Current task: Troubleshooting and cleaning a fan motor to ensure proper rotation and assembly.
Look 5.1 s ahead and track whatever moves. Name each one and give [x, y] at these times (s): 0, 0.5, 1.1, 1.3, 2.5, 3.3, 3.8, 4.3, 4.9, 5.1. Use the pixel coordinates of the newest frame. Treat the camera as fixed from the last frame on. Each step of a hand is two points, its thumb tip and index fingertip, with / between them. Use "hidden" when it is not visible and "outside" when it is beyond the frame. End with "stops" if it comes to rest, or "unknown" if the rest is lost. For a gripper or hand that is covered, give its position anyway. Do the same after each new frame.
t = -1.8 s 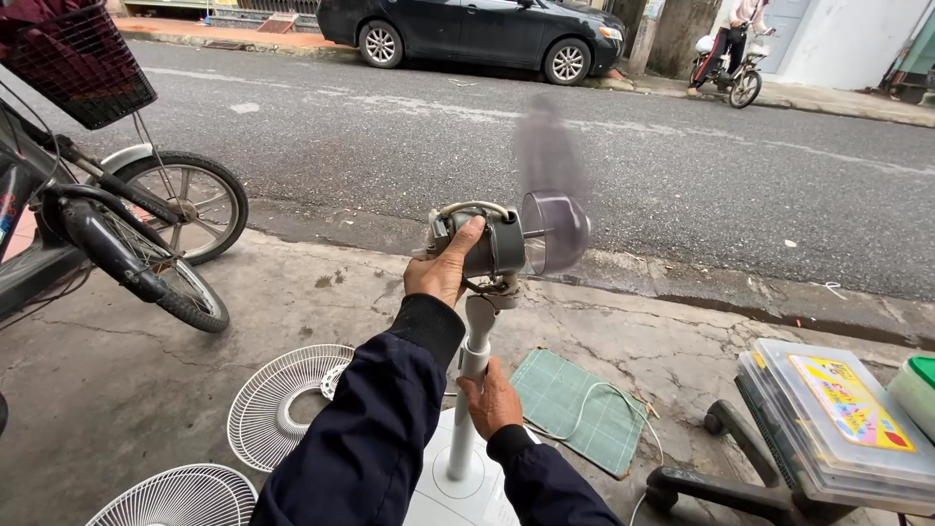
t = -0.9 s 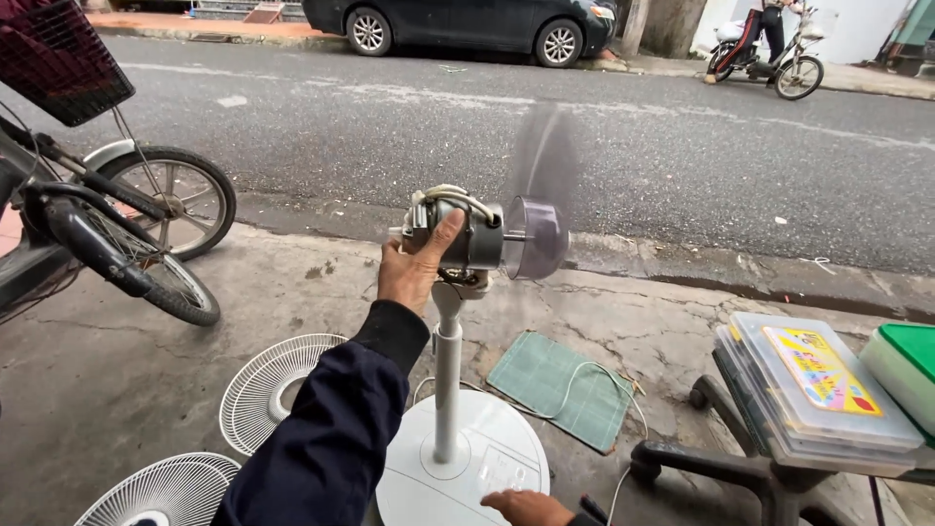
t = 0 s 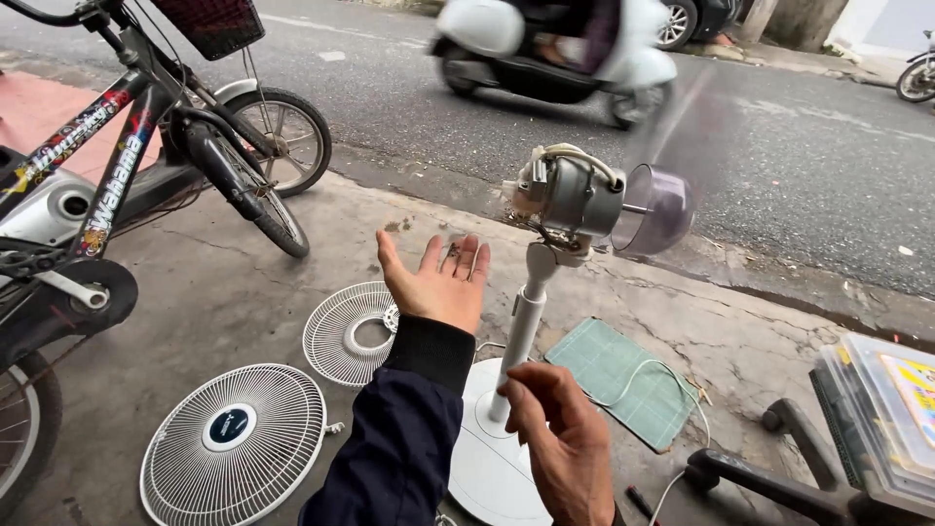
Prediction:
crumpled white tissue: hidden hidden hidden hidden outside outside outside [682, 486] [647, 481] [635, 481]
left hand: [379, 235]/[439, 233] [368, 246]/[434, 231] [373, 252]/[438, 231] [388, 259]/[445, 237] [447, 302]/[486, 316] [620, 432]/[644, 447] [671, 471]/[686, 460] [683, 492]/[668, 457] [638, 475]/[617, 426] [627, 473]/[600, 421]
right hand: [510, 391]/[506, 382] [469, 373]/[461, 366] [569, 429]/[561, 407] [562, 428]/[560, 421] outside outside outside [669, 524]/[695, 487] [642, 497]/[646, 495] [634, 501]/[641, 494]

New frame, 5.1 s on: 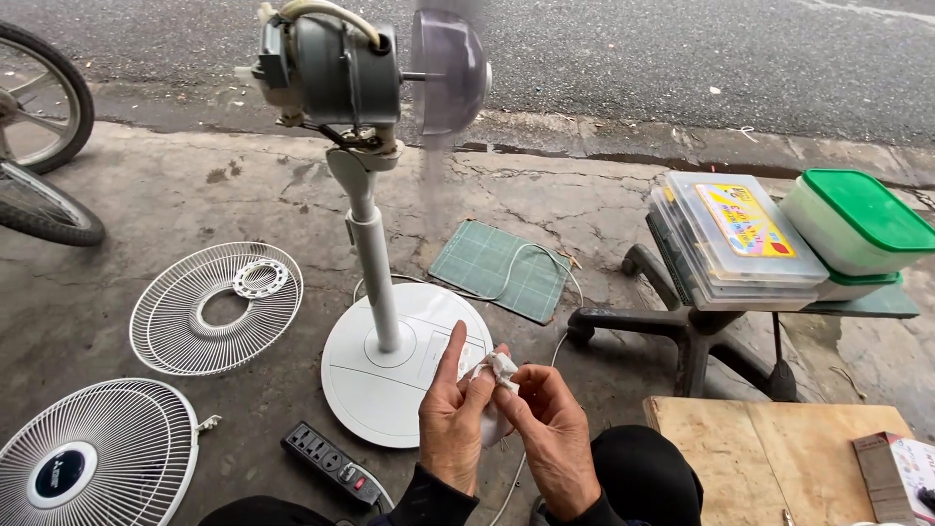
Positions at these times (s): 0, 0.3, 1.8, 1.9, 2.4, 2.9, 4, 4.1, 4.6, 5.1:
crumpled white tissue: [500, 374] [504, 376] [489, 368] [480, 369] [380, 331] [311, 213] [347, 319] [346, 317] [345, 315] [350, 325]
left hand: [490, 370]/[462, 326] [485, 365]/[452, 327] [447, 375]/[429, 327] [448, 377]/[440, 325] [371, 331]/[381, 291] [300, 198]/[316, 200] [320, 311]/[338, 298] [295, 304]/[322, 297] [277, 297]/[289, 289] [305, 296]/[313, 270]
right hand: [503, 392]/[509, 382] [507, 390]/[512, 380] [536, 370]/[537, 354] [516, 369]/[517, 351] [404, 357]/[400, 308] [498, 359]/[491, 343] [367, 320]/[367, 294] [383, 314]/[378, 291] [412, 318]/[406, 309] [369, 336]/[367, 337]

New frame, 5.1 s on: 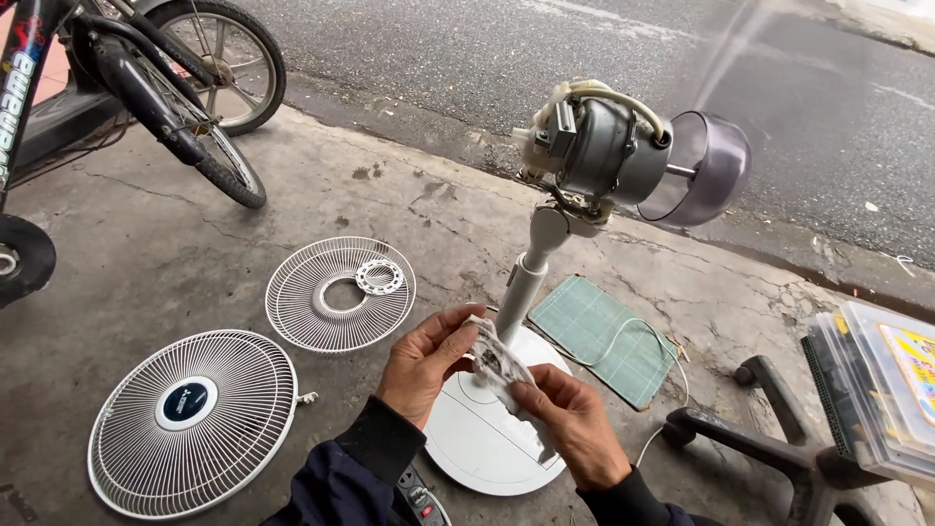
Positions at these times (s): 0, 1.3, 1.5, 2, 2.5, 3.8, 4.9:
crumpled white tissue: [504, 373] [518, 368] [518, 380] [479, 234] [518, 190] [499, 192] [506, 186]
torn piece of white tissue: hidden hidden [580, 348] [618, 380] [627, 390] [632, 401] [632, 404]
left hand: [474, 332]/[483, 308] [524, 375]/[530, 368] [514, 381]/[515, 378] [460, 229]/[468, 224] [500, 188]/[508, 184] [512, 192]/[503, 190] [512, 194]/[494, 174]
right hand: [516, 388]/[509, 386] [541, 367]/[540, 355] [574, 358]/[577, 350] [616, 384]/[606, 390] [624, 393]/[616, 397] [627, 405]/[626, 410] [629, 411]/[625, 415]

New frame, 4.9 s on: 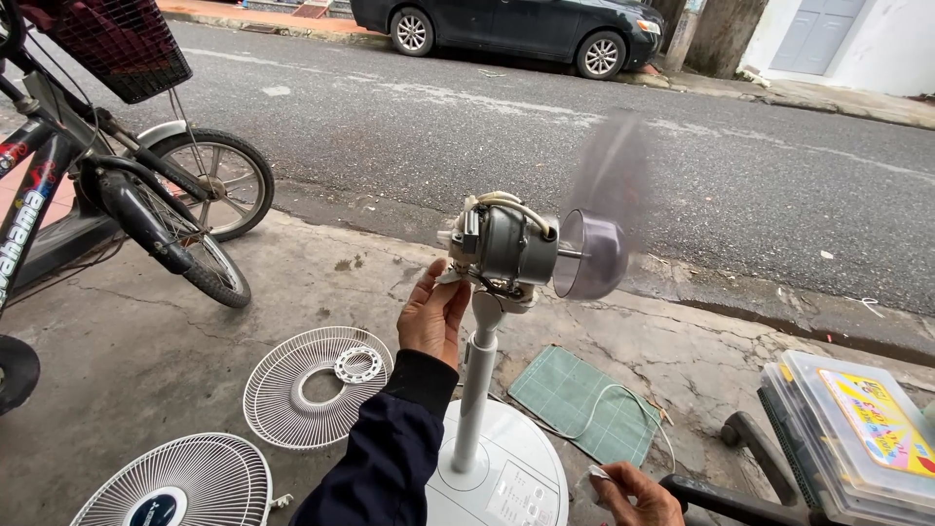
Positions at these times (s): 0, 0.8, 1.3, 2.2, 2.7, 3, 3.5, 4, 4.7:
left hand: [458, 282]/[443, 265] [447, 269]/[450, 272] [452, 280]/[445, 279] [451, 277]/[440, 266] [454, 281]/[452, 274] [457, 282]/[453, 273] [454, 282]/[450, 276] [455, 280]/[452, 278] [447, 298]/[437, 287]

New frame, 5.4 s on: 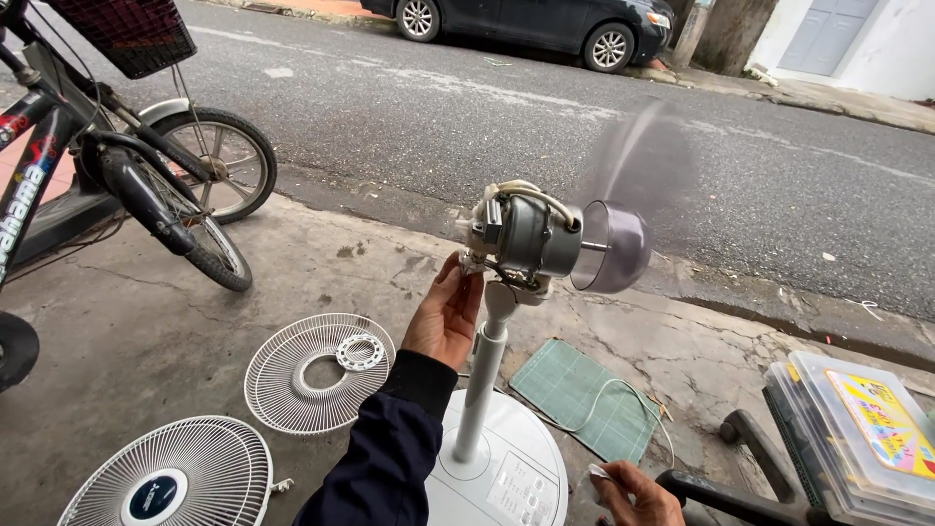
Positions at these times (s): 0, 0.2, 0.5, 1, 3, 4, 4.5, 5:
crumpled white tissue: [470, 263] [475, 261] [470, 259] [468, 262] [438, 371] [404, 380] stops
left hand: [458, 275]/[458, 258] [465, 274]/[462, 255] [465, 275]/[459, 258] [455, 266]/[459, 259] [432, 371]/[431, 360] [398, 380]/[396, 370] stops
right hand: [595, 477]/[595, 484] [594, 478]/[593, 488] [593, 477]/[594, 488] [593, 481]/[590, 485] outside/[869, 510] [719, 338]/[688, 291] [709, 338]/[680, 292] [711, 340]/[679, 294]

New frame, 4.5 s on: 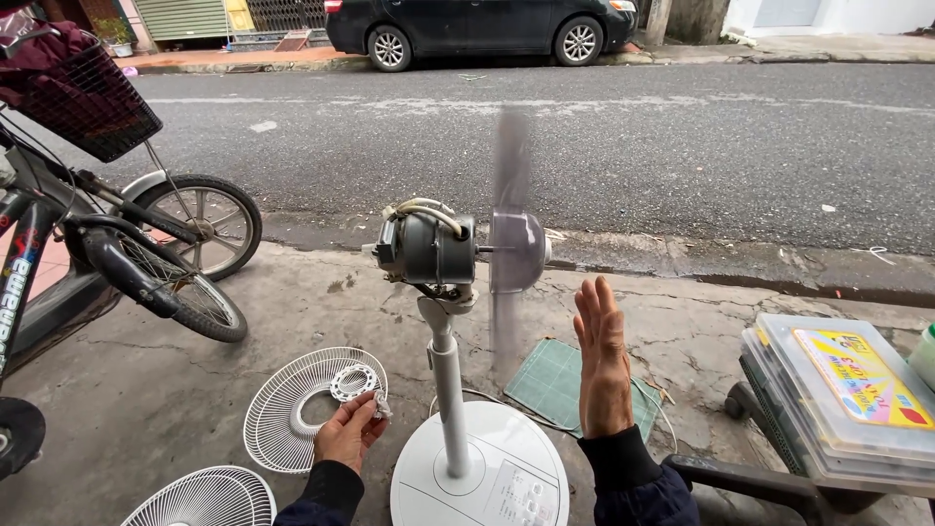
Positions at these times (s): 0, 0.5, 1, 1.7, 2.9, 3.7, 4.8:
crumpled white tissue: [380, 403] [382, 404] [382, 403] [414, 413] [529, 463] hidden hidden
left hand: [373, 404]/[373, 395] [375, 403]/[374, 394] [376, 403]/[375, 393] [404, 417]/[406, 404] [401, 404]/[455, 415] [465, 516]/[454, 502] [492, 508]/[551, 500]
right hand: [618, 320]/[601, 278] [619, 322]/[601, 280] [616, 321]/[598, 279] [572, 388]/[545, 385] [535, 461]/[536, 456] outside outside

